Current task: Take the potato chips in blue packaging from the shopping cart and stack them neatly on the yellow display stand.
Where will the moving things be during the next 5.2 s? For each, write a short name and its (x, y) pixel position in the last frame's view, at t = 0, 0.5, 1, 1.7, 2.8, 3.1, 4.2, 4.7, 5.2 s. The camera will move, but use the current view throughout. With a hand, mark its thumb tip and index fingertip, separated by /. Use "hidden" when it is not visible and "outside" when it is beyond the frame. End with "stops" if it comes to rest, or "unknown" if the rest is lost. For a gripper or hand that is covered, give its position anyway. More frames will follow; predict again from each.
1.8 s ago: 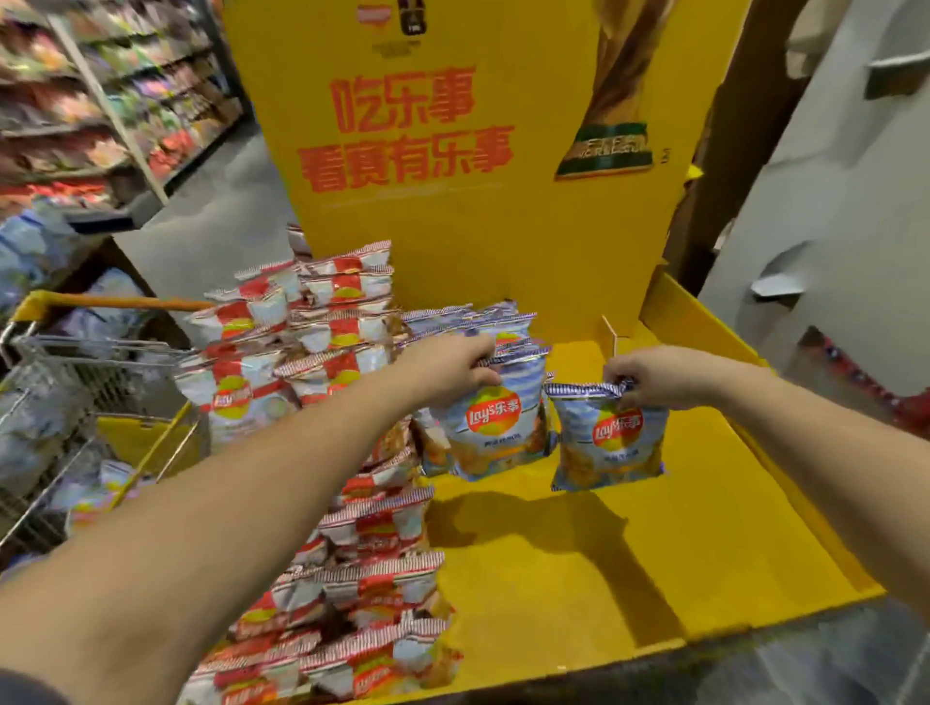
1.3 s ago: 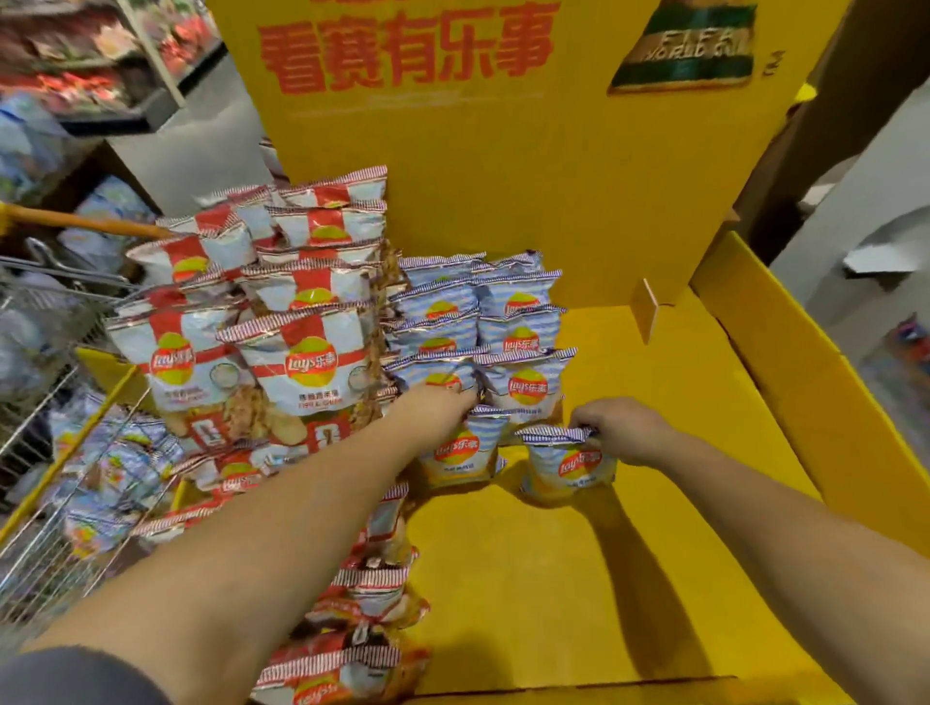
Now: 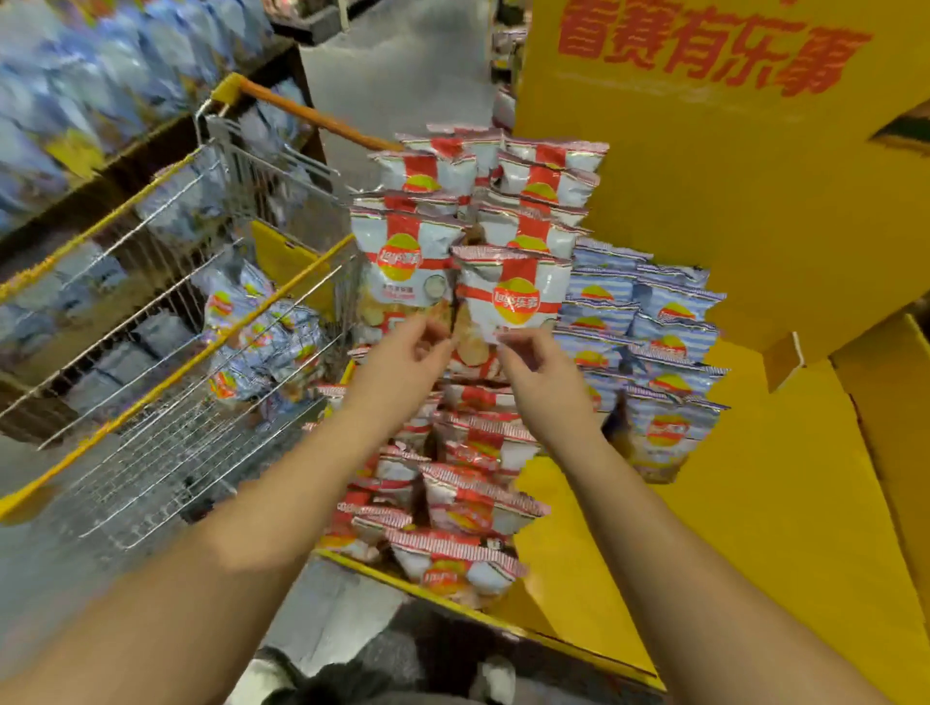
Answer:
blue Lay's chip bag: hidden hidden (246, 381) (246, 381) (84, 340) outside (643, 407) (611, 465) (585, 453)
blue Lay's chip bag: hidden (258, 337) (258, 337) (258, 337) (181, 294) (58, 249) (835, 455) (710, 510) (655, 480)
left hand: (454, 340)/(454, 339) (57, 388)/(55, 389) (89, 338)/(92, 343) (219, 364)/(238, 346) (48, 322)/(38, 315) outside (663, 367)/(673, 319) (616, 440)/(624, 429) (574, 424)/(598, 423)
right hand: (498, 347)/(496, 347) (118, 384)/(114, 391) (162, 295)/(169, 300) (288, 335)/(279, 341) (176, 269)/(189, 265) (31, 217)/(47, 211) (901, 413)/(884, 398) (748, 490)/(735, 482) (674, 454)/(670, 453)

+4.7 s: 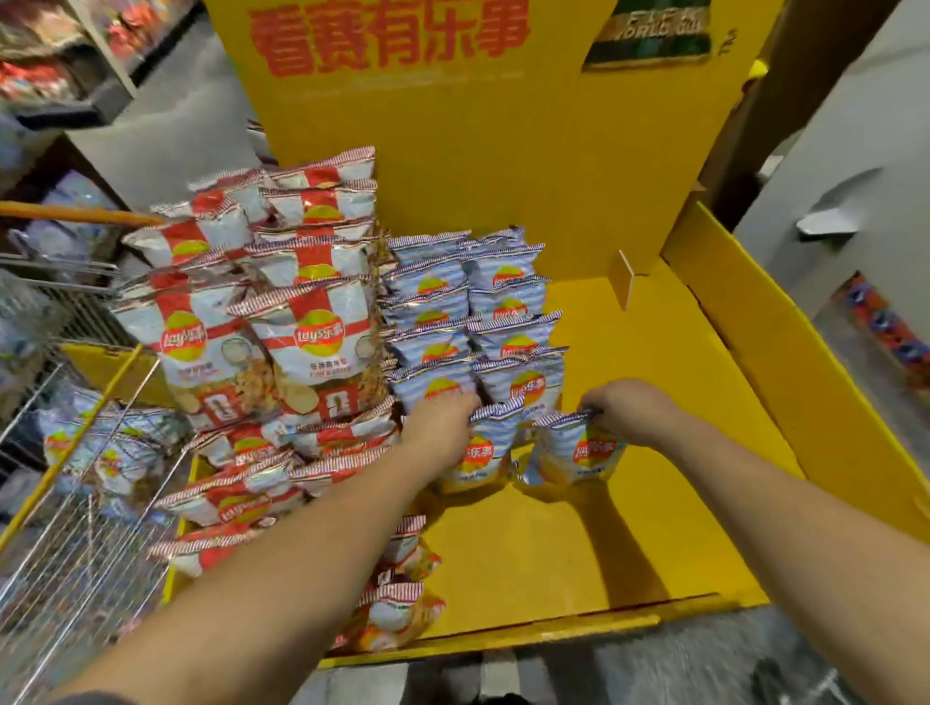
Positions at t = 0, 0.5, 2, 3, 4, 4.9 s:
blue Lay's chip bag: (478, 446) (458, 442) hidden hidden hidden hidden
blue Lay's chip bag: (575, 448) (528, 437) hidden hidden hidden (530, 433)
blue Lay's chip bag: (57, 450) (57, 450) (57, 450) (49, 428) (11, 447) outside
blue Lay's chip bag: outside outside outside (84, 462) (30, 484) outside
left hand: (466, 425)/(473, 410) (433, 423)/(456, 412) outside (14, 451)/(31, 430) outside outside
right hand: (596, 417)/(587, 413) (534, 410)/(532, 410) outside (87, 453)/(114, 433) (43, 476)/(61, 461) outside

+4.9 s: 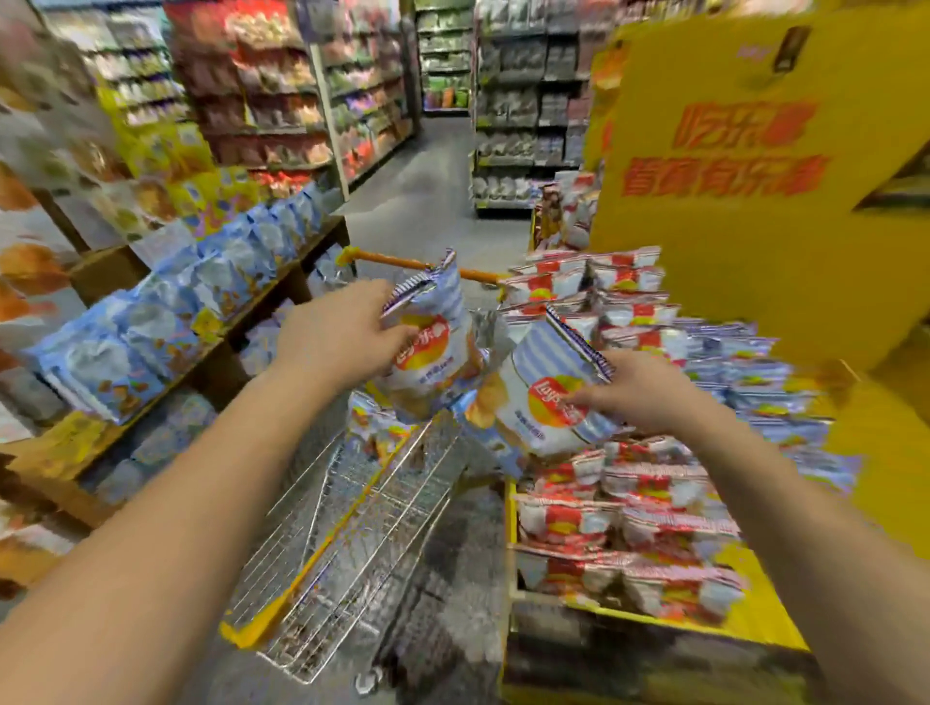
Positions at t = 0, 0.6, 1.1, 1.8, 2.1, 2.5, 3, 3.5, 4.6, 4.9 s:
blue Lay's chip bag: (426, 346) outside (838, 512) (767, 525) (770, 512) stops
blue Lay's chip bag: (543, 395) outside (926, 547) (838, 534) (851, 518) stops
blue Lay's chip bag: (361, 412) (361, 412) (361, 412) (361, 412) (361, 412) (361, 412) (361, 412) (361, 412) (360, 431) (324, 420)
blue Lay's chip bag: (399, 429) (399, 429) (399, 429) (399, 429) (399, 429) (399, 429) (399, 429) (399, 429) (375, 442) (355, 439)
left hand: (418, 323)/(390, 307) (916, 383)/(865, 354) (821, 504)/(798, 478) (734, 507)/(735, 484) (766, 464)/(744, 444) (552, 423)/(544, 416) (313, 461)/(310, 455) (325, 404)/(324, 404) (348, 430)/(349, 416) (317, 409)/(307, 408)
right hand: (560, 395)/(574, 380) outside outside (834, 522)/(822, 495) (817, 483)/(806, 432) (604, 436)/(593, 419) (362, 467)/(364, 458) (379, 409)/(379, 411) (394, 436)/(389, 428) (373, 418)/(371, 417)

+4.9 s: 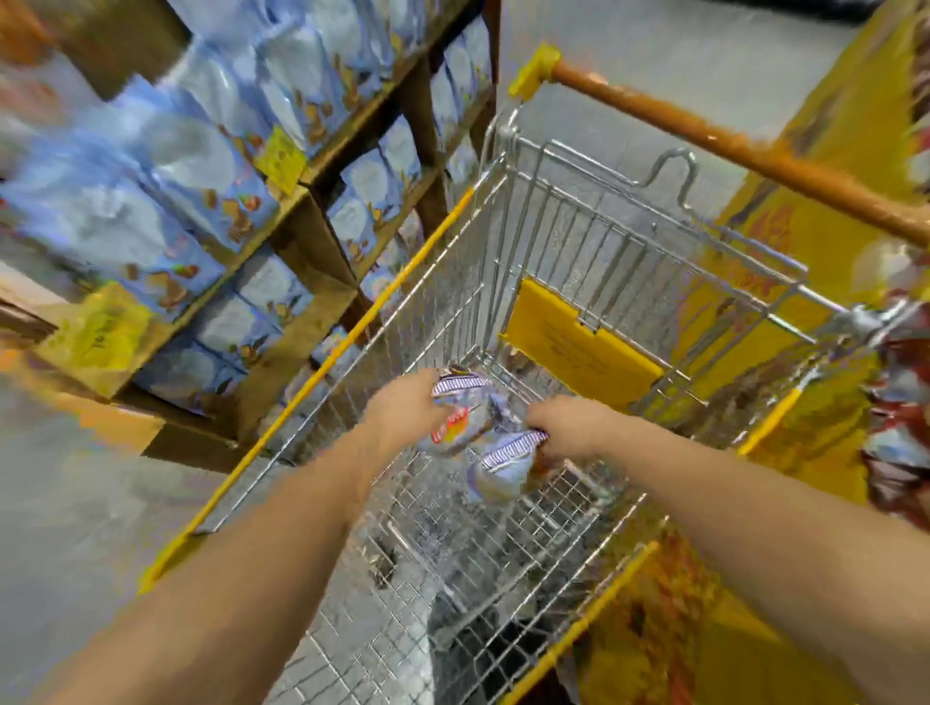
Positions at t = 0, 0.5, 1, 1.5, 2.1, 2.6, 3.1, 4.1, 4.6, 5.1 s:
blue Lay's chip bag: (459, 414) (416, 610) hidden hidden outside outside outside hidden hidden hidden
blue Lay's chip bag: (504, 465) (500, 650) outside hidden outside outside outside hidden hidden hidden
left hand: (453, 405)/(435, 394) outside/(291, 701) unknown
right hand: (545, 445)/(537, 435) outside unknown

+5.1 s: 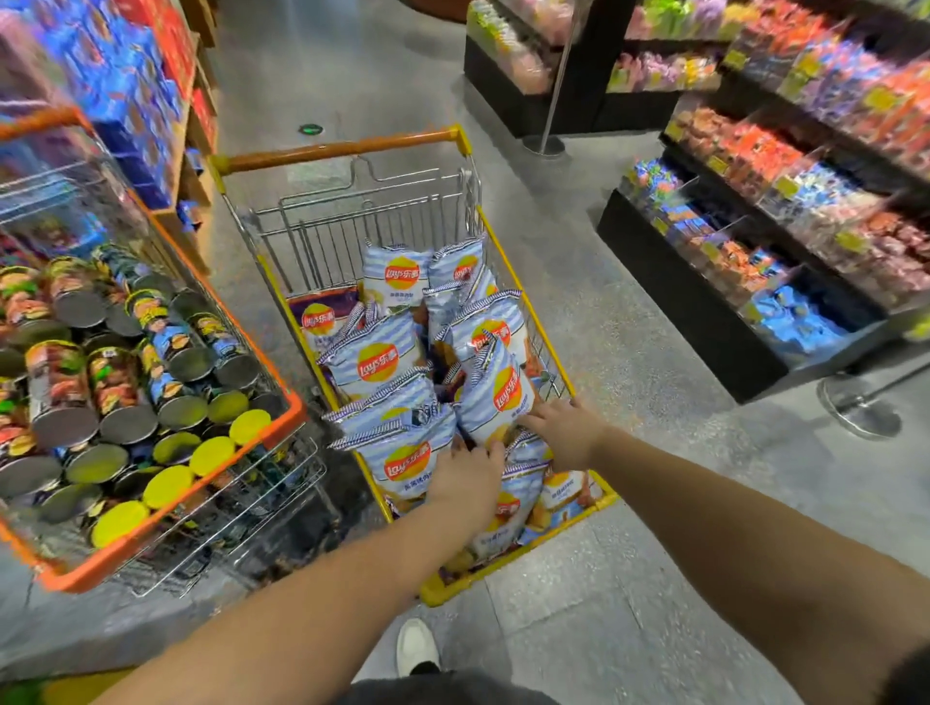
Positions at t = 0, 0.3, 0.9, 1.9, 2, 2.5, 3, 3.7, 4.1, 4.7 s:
blue Lay's chip bag: (503, 509) (505, 523) (476, 527) hidden hidden hidden hidden hidden hidden hidden
blue Lay's chip bag: (558, 487) (541, 476) (596, 467) hidden hidden hidden outside outside outside outside
left hand: (477, 484)/(491, 434) (488, 536)/(478, 479) (449, 524)/(427, 499) unknown
right hand: (553, 464)/(519, 415) (562, 479)/(539, 445) (598, 471)/(568, 391) unknown

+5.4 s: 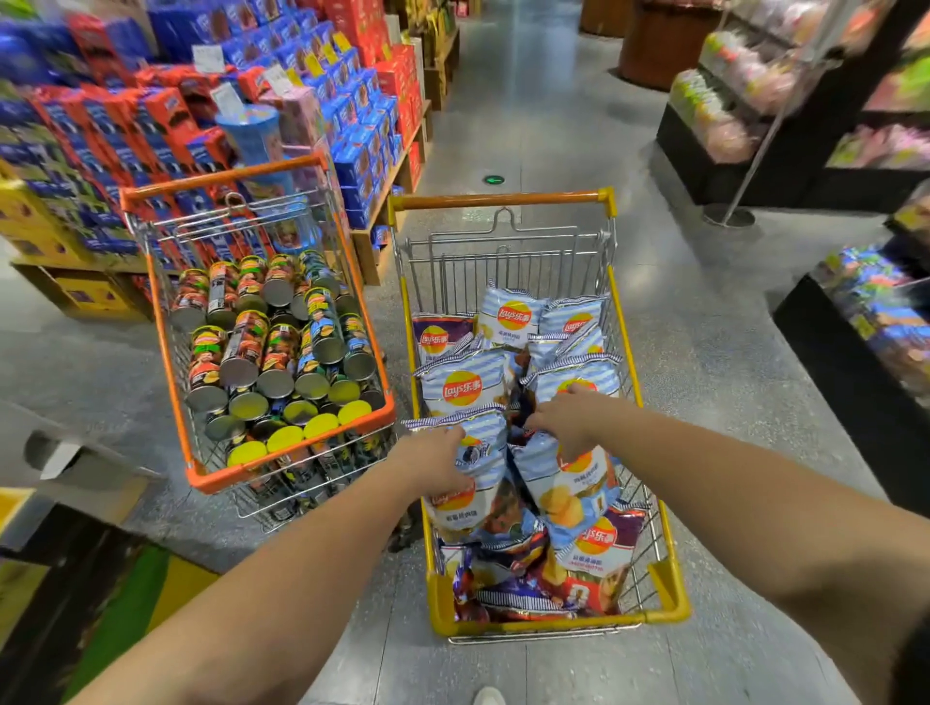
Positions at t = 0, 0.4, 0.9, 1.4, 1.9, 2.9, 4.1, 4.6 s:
blue Lay's chip bag: (465, 491) (463, 475) (13, 504) hidden hidden hidden hidden hidden
blue Lay's chip bag: (567, 477) (570, 466) (227, 427) outside hidden outside outside hidden
left hand: (475, 479)/(459, 436) (476, 458)/(452, 432) (89, 461)/(58, 420) unknown
right hand: (558, 458)/(526, 420) (559, 457)/(546, 422) (282, 405)/(285, 345) outside unknown

